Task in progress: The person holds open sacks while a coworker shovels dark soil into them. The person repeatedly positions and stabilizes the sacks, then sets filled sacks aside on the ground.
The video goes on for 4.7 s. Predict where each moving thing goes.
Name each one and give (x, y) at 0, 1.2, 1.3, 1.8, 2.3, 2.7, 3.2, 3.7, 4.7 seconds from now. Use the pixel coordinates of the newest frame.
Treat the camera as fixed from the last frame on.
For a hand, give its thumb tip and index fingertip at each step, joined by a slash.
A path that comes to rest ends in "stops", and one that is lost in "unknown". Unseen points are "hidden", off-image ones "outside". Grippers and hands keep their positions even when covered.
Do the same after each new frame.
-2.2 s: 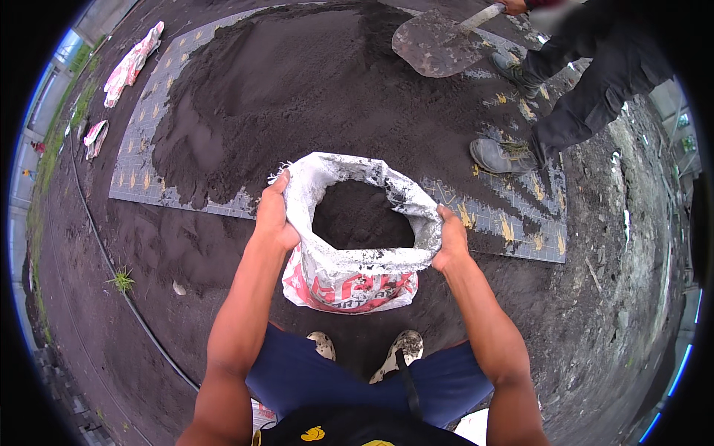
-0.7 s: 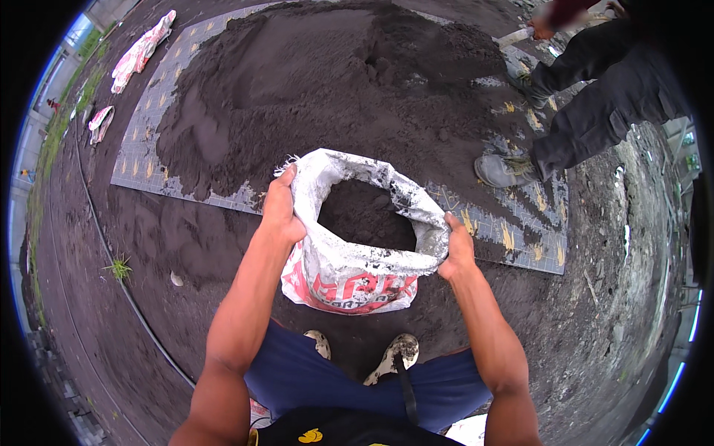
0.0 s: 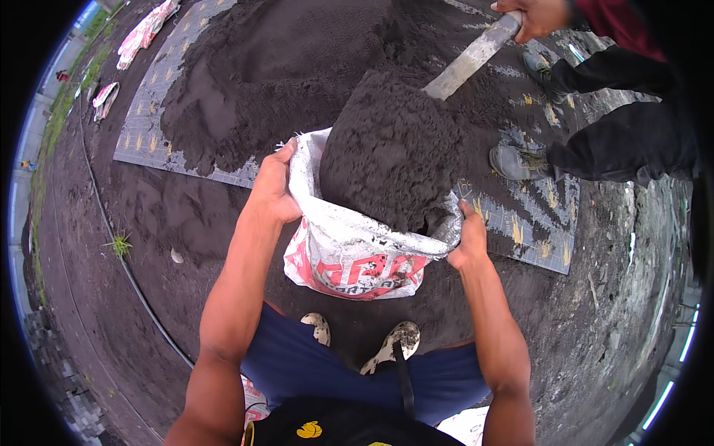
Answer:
white and red woven sack of soil: (359, 229) (368, 219) (370, 219) (370, 219) (368, 220) (360, 220) (371, 217) (369, 231) (366, 236)
left hand: (298, 141)/(325, 145) (312, 149)/(332, 151) (312, 149)/(331, 150) (314, 149)/(334, 152) (311, 149)/(333, 150) (287, 148)/(309, 149) (310, 140)/(329, 142) (301, 142)/(321, 142) (306, 145)/(328, 149)
right hand: (459, 203)/(444, 201) (447, 211)/(432, 213) (446, 212)/(431, 215) (447, 210)/(431, 214) (449, 212)/(433, 211) (455, 197)/(453, 191) (443, 194)/(424, 196) (468, 197)/(435, 200) (453, 203)/(443, 209)

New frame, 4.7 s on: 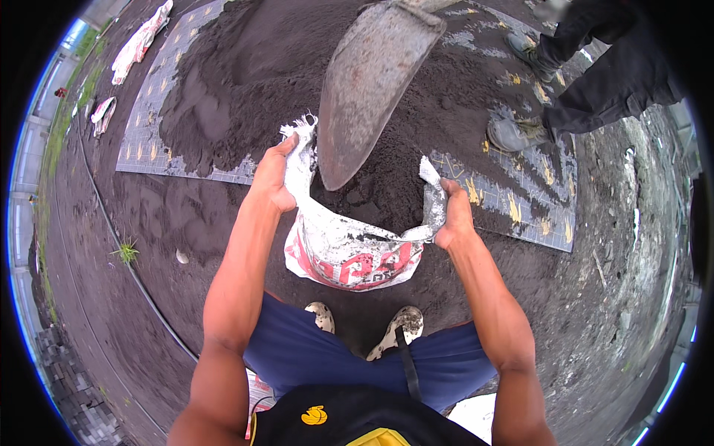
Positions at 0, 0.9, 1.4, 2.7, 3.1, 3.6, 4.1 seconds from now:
left hand: (294, 135)/(315, 137) (314, 141)/(328, 144) (306, 134)/(325, 135) (287, 148)/(301, 147) (298, 151)/(307, 150) (295, 151)/(310, 148) (315, 173)/(313, 165)

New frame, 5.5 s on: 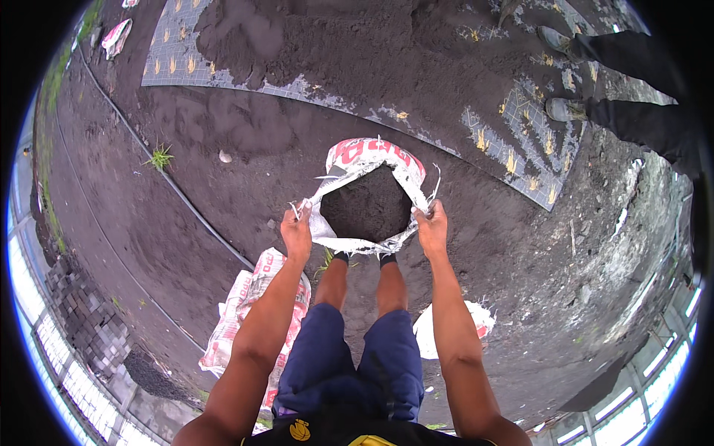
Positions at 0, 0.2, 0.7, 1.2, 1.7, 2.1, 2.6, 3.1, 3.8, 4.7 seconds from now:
white and red woven sack of soil: (368, 198) (367, 199) (373, 203) (372, 203) (389, 191) (380, 203) (301, 289) (299, 307) (281, 291) (307, 303)
left hand: (308, 208)/(306, 205) (319, 221)/(299, 208) (313, 222)/(306, 208) (318, 204)/(306, 211) (324, 198)/(330, 209) (270, 225)/(284, 229) (251, 409)/(275, 401) (289, 392)/(299, 379) (293, 391)/(294, 380) (296, 382)/(305, 373)
right hand: (413, 211)/(419, 210) (418, 215)/(424, 213) (428, 219)/(439, 210) (415, 223)/(412, 225) (420, 216)/(421, 219) (401, 233)/(401, 225) (211, 324)/(224, 313) (217, 346)/(222, 340) (224, 351)/(226, 344) (236, 347)/(243, 340)

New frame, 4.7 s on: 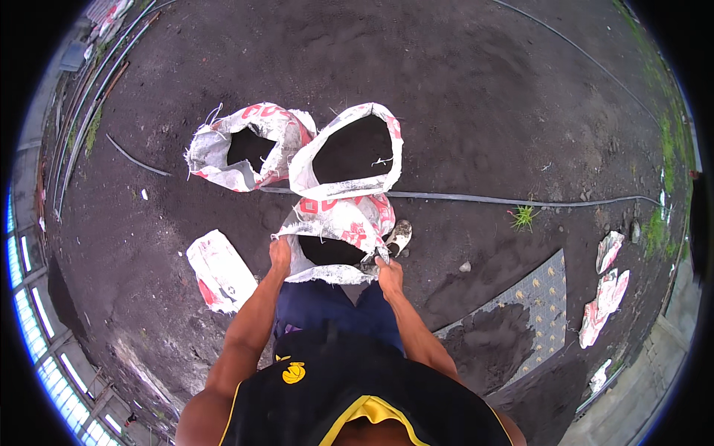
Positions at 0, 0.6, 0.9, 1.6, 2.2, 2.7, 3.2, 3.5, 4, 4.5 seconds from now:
white and red woven sack of soil: (335, 239) (369, 230) (378, 209) stops
empty white and red woven sack: (223, 271) (223, 271) (223, 271) (223, 271) (235, 263) (214, 293) (257, 380) (303, 413) (361, 421) (367, 431)
left hand: (282, 233)/(286, 239) (307, 231)/(300, 233) (251, 300)/(244, 294) (327, 404)/(335, 407) (335, 433)/(358, 435) (321, 383)/(332, 377) (283, 378)/(286, 351) (338, 418)/(323, 409) outside/(350, 441) (371, 445)/(369, 441)
right hand: (379, 257)/(377, 262) (398, 248)/(406, 249) (419, 233)/(434, 241) (191, 259)/(194, 255) (248, 253)/(253, 249) (211, 290)/(214, 287) (213, 389)/(219, 388) (238, 440)/(248, 442) (310, 444)/(312, 437) (360, 443)/(373, 436)

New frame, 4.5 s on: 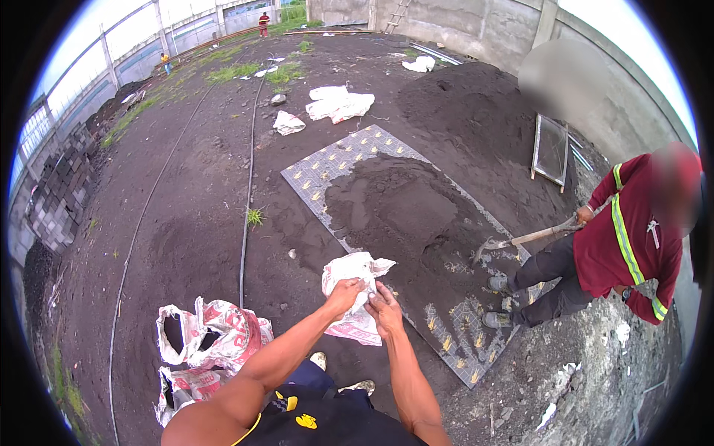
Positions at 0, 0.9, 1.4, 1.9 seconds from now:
empty white and red woven sack: (355, 295) (380, 294) (370, 310) (334, 287)
left hand: (366, 282)/(370, 287) (326, 251)/(342, 257) (340, 276)/(342, 275) (350, 269)/(353, 276)
right hand: (370, 296)/(375, 285) (455, 309)/(457, 306) (423, 301)/(426, 303) (372, 308)/(360, 326)

